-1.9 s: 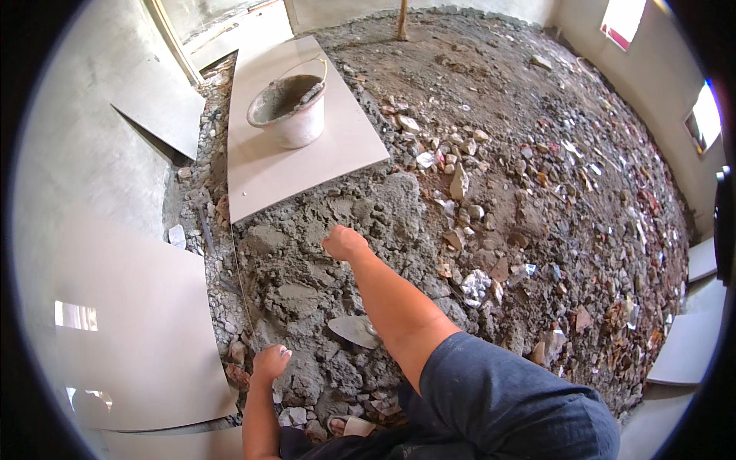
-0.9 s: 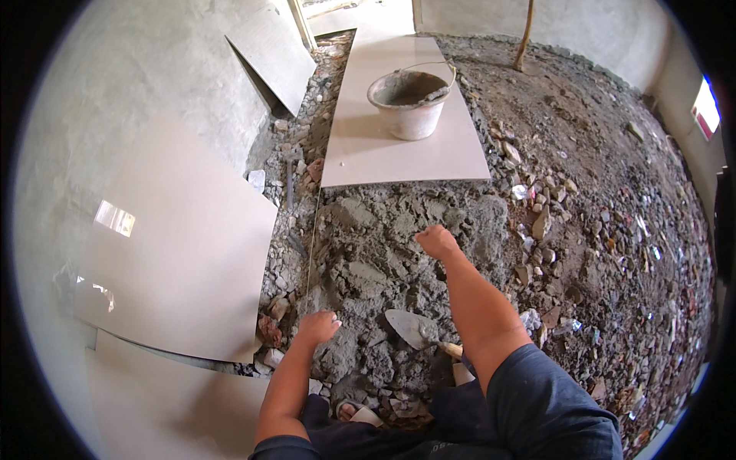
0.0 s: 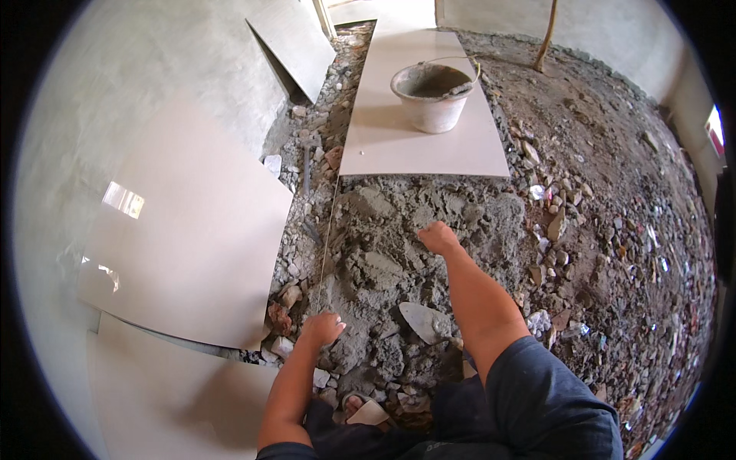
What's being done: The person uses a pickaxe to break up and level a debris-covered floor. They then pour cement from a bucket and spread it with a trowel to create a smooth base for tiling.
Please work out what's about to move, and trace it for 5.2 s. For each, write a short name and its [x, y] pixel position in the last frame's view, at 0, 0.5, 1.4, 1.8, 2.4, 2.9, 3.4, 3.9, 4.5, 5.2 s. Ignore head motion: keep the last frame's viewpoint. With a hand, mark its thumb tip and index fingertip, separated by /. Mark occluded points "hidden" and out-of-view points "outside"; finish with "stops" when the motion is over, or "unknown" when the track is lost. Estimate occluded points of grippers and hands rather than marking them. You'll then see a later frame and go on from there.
left hand: [343, 325]/[335, 322] [327, 329]/[318, 326] [330, 327]/[319, 323] stops
right hand: [417, 231]/[426, 235] [405, 236]/[412, 240] [408, 240]/[418, 241] stops

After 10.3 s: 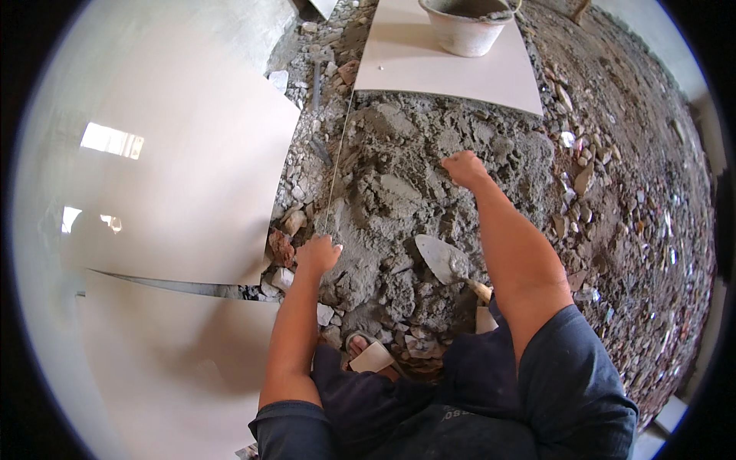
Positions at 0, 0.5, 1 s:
right hand: [443, 161]/[450, 167] [445, 161]/[453, 167] [486, 247]/[498, 227]

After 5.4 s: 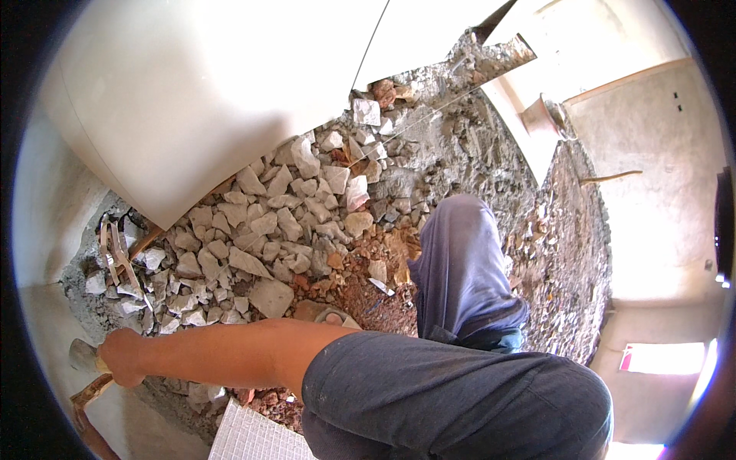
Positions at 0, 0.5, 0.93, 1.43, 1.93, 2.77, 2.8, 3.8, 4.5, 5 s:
steel trowel with wooden handle: [86, 356] [87, 352] [272, 255] [460, 161] [448, 182] [503, 158] [503, 157] [493, 139] [487, 154] [506, 157]
right hand: [127, 374]/[124, 366] [133, 369]/[129, 364] [338, 260]/[322, 245] [478, 206]/[474, 204] [469, 214]/[461, 218] [518, 184]/[520, 184] [516, 183]/[518, 183] [510, 159]/[513, 160] [495, 178]/[492, 175] [514, 182]/[516, 181]

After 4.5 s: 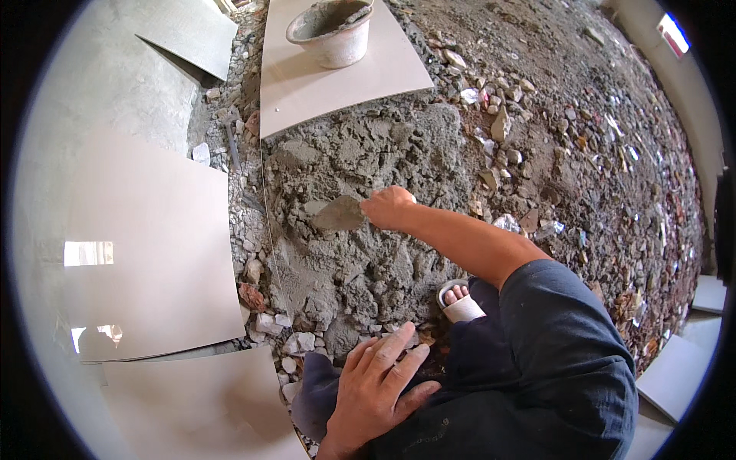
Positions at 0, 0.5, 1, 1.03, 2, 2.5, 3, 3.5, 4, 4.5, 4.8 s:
steel trowel with wooden handle: [340, 214] [357, 170] [320, 153] [319, 153] [312, 156] [289, 153] [303, 176] [305, 182] [312, 155] [315, 188] [295, 196]
left hand: [436, 384]/[423, 348] [450, 391]/[439, 352] [421, 424]/[413, 381] [417, 424]/[409, 381] [341, 434]/[324, 397] [316, 420]/[314, 380] [338, 445]/[317, 412] outside/[364, 437] [349, 445]/[322, 411] outside/[362, 444] outside/[364, 445]
right hand: [378, 216]/[374, 209] [397, 179]/[398, 165] [350, 157]/[360, 145] [348, 157]/[359, 146] [321, 180]/[329, 177] [308, 164]/[318, 157] [327, 187]/[338, 186] [332, 189]/[344, 183] [335, 176]/[338, 165] [344, 209]/[347, 198] [313, 202]/[326, 207]

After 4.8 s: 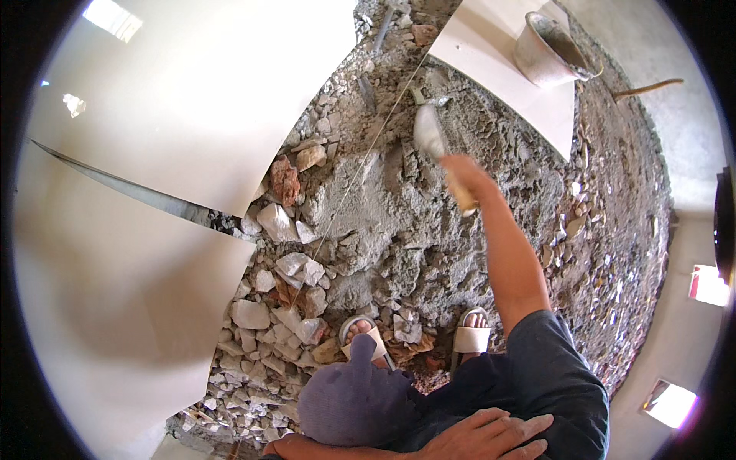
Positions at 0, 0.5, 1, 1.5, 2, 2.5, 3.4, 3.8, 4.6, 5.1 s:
steel trowel with wooden handle: [431, 133] [436, 121] [425, 125] [492, 220] [459, 272] [459, 267] [464, 266] [458, 267] [455, 264] [573, 298]
left hand: outside/[539, 449] outside/[540, 444] outside/[544, 447] outside/[557, 439] [529, 419]/[543, 390] [534, 425]/[548, 397] [541, 443]/[553, 421] [533, 449]/[554, 421] [530, 439]/[549, 411] [529, 439]/[550, 410]
right hand: [447, 155]/[447, 168] [455, 146]/[461, 149] [441, 144]/[448, 148] [521, 252]/[528, 242] [488, 295]/[492, 283] [492, 286]/[496, 275] [497, 288]/[503, 275] [491, 289]/[496, 276] [486, 286]/[491, 275] [612, 281]/[609, 267]

